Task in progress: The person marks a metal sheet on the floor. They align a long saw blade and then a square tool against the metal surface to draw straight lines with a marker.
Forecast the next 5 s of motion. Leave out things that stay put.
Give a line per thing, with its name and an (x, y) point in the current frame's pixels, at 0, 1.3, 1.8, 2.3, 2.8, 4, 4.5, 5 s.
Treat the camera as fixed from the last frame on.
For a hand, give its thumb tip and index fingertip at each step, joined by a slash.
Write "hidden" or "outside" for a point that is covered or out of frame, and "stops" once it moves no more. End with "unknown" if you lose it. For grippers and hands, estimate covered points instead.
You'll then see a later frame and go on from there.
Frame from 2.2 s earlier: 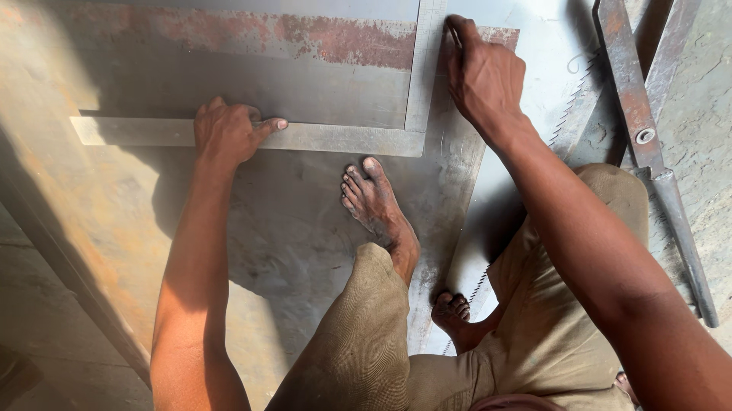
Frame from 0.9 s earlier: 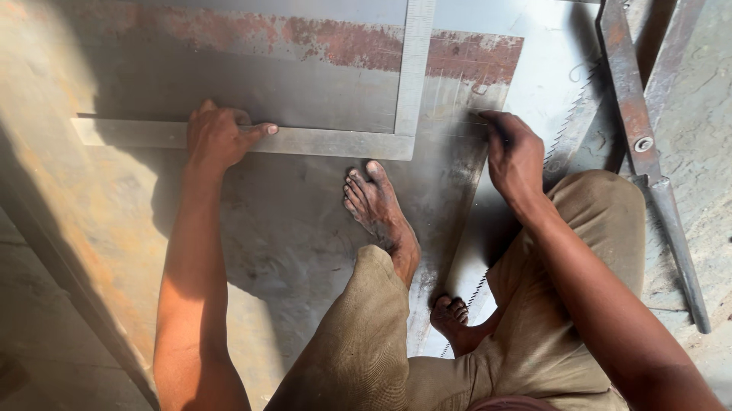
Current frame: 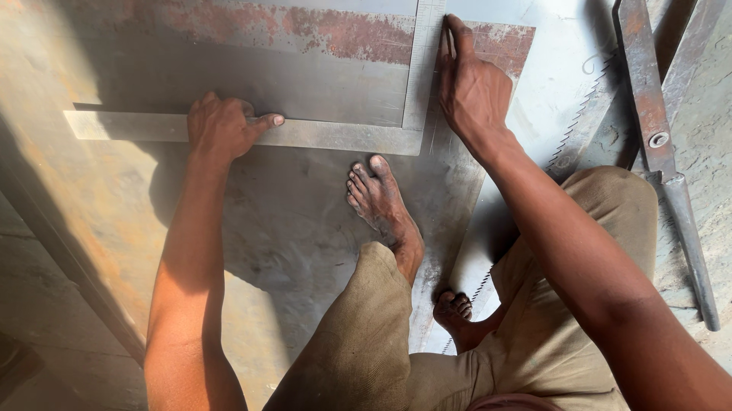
L-shaped steel square: (335, 136) (339, 139) (385, 140) (428, 181) (436, 178) stops
thin yellow marking tool: (447, 41) (473, 45) (591, 99) (564, 102) (545, 105) hidden hidden hidden
left hand: (280, 123)/(244, 115) (282, 127)/(248, 118) (331, 170)/(306, 166) (381, 207)/(355, 216) (388, 210)/(365, 226) stops
right hand: (451, 55)/(456, 18) (468, 70)/(475, 38) (596, 113)/(586, 115) (574, 115)/(567, 105) (558, 117)/(552, 110) (506, 90)/(488, 66) (545, 138)/(510, 110) (544, 161)/(519, 135)

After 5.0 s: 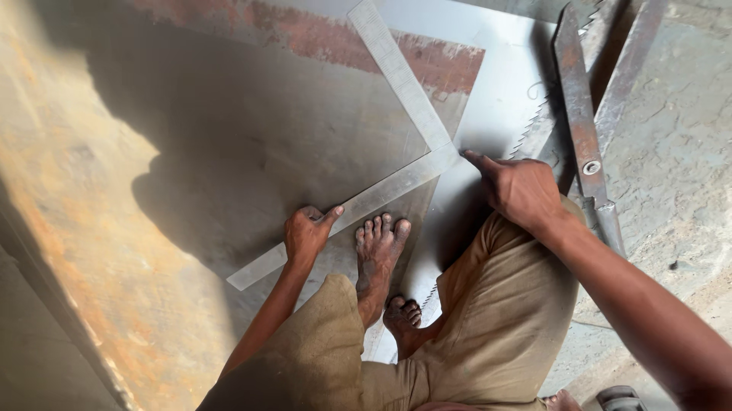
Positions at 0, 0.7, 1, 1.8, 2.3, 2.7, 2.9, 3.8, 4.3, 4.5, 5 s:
L-shaped steel square: (392, 187) (389, 195) (389, 193) (386, 195) (385, 196) (375, 193) (320, 189) outside outside outside outside
thin yellow marking tool: hidden (512, 123) (494, 132) hidden hidden (512, 157) hidden hidden hidden hidden hidden
left hand: (343, 212)/(319, 221) (340, 219)/(319, 229) (341, 218)/(320, 230) (337, 216)/(315, 222) (338, 217)/(314, 223) (322, 218)/(302, 224) (276, 225)/(263, 233) outside outside outside outside
right hand: (488, 178)/(467, 151) (520, 138)/(521, 124) (507, 142)/(502, 130) (462, 131)/(432, 117) (450, 134)/(433, 115) (517, 175)/(512, 157) (608, 231)/(608, 214) (374, 36)/outside outside (192, 7)/outside (96, 60)/(62, 4)

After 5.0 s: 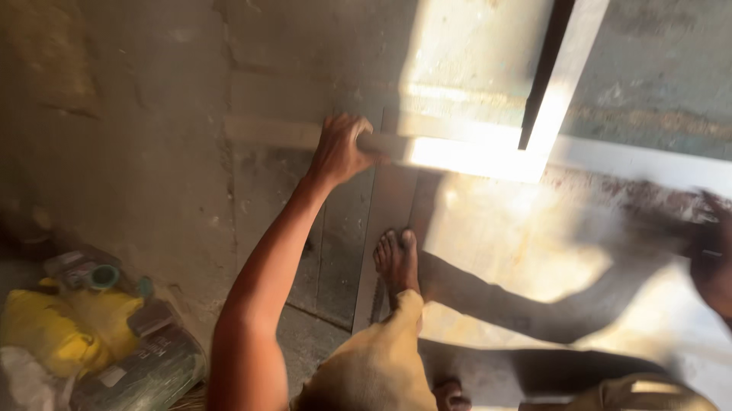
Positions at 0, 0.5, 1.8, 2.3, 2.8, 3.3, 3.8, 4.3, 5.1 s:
thin yellow marking tool: hidden (500, 199) (445, 193) (455, 178) (467, 199) (470, 193) (477, 198) (485, 203) (497, 204)
left hand: (387, 164)/(368, 135) (388, 166)/(384, 136) stops
right hand: (656, 271)/(634, 219) (497, 211)/(492, 192) (442, 190)/(438, 177) (453, 189)/(450, 188) (466, 199)/(460, 183) (468, 194)/(463, 184) (474, 220)/(466, 210) (481, 200)/(475, 187) (495, 205)/(489, 191)

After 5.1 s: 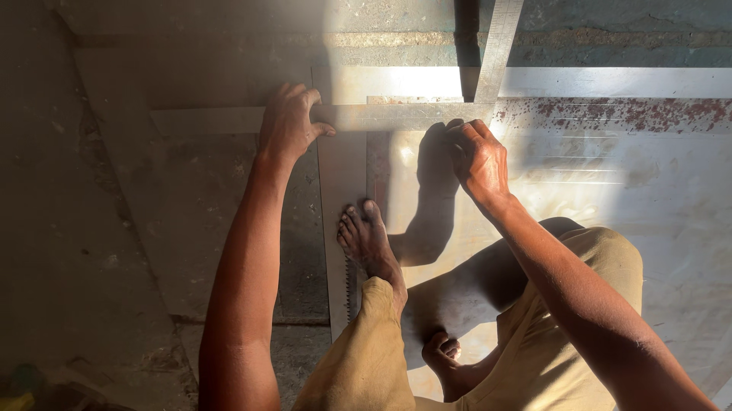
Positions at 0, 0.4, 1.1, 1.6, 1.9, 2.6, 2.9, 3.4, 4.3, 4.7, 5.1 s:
L-shaped steel square: (403, 116) (402, 115) (403, 116) (384, 176) stops
thin yellow marking tool: (457, 147) (458, 144) (442, 181) (432, 206) (439, 203) (404, 202) (404, 205) (401, 194) (422, 205) stops
left hand: (333, 134)/(318, 102) (333, 134)/(318, 103) (333, 137)/(322, 102) (320, 183)/(309, 156) stops
right hand: (455, 149)/(448, 135) (456, 144)/(447, 130) (447, 202)/(446, 199) (433, 214)/(422, 205) (438, 217)/(428, 202) (400, 205)/(391, 194) (398, 203)/(390, 193) (398, 196)/(394, 191) (418, 203)/(411, 192) stops

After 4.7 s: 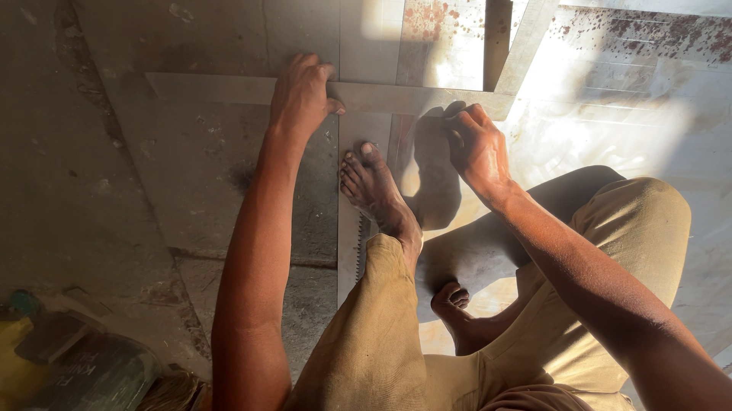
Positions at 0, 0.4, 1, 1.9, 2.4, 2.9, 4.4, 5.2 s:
L-shaped steel square: (414, 100) (412, 100) (415, 102) (417, 101) (417, 101) (417, 101) (365, 130) (378, 130)
thin yellow marking tool: (456, 136) (458, 137) (465, 136) (476, 134) (483, 139) (485, 133) (517, 46) (486, 74)
left hand: (341, 111)/(329, 76) (341, 112)/(331, 76) (343, 113)/(331, 76) (341, 111)/(330, 77) (341, 114)/(326, 82) (342, 111)/(329, 79) (329, 121)/(287, 123) (330, 117)/(288, 120)
right hand: (452, 134)/(445, 122) (451, 133)/(446, 125) (458, 168)/(455, 161) (473, 133)/(465, 124) (478, 144)/(472, 134) (484, 133)/(476, 124) (520, 76)/(529, 39) (492, 79)/(496, 38)

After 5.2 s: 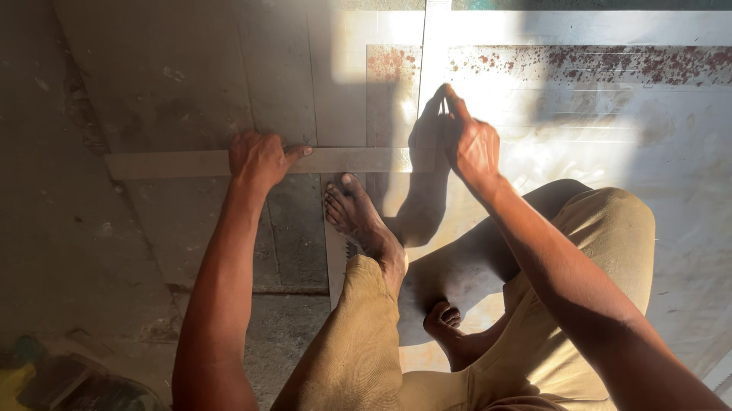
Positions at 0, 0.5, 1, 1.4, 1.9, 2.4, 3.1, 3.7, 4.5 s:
L-shaped steel square: (357, 160) (344, 163) (347, 164) (344, 164) (342, 160) (325, 167) (329, 169) (326, 168) (310, 168)
thin yellow marking tool: (445, 105) (487, 129) (463, 121) (432, 105) (435, 91) (451, 158) (436, 106) (405, 192) (442, 151)
left hand: (311, 152)/(273, 156) (298, 161)/(264, 153) (301, 161)/(261, 158) (302, 160)/(262, 166) (300, 155)/(260, 159) (283, 163)/(248, 160) (286, 164)/(246, 165) (285, 162)/(245, 172) (266, 165)/(227, 170)
right hand: (451, 109)/(450, 73) (488, 146)/(494, 132) (467, 143)/(472, 109) (448, 133)/(438, 89) (439, 122)/(439, 74) (461, 182)/(457, 149) (437, 128)/(443, 98) (421, 213)/(406, 169) (457, 179)/(451, 156)

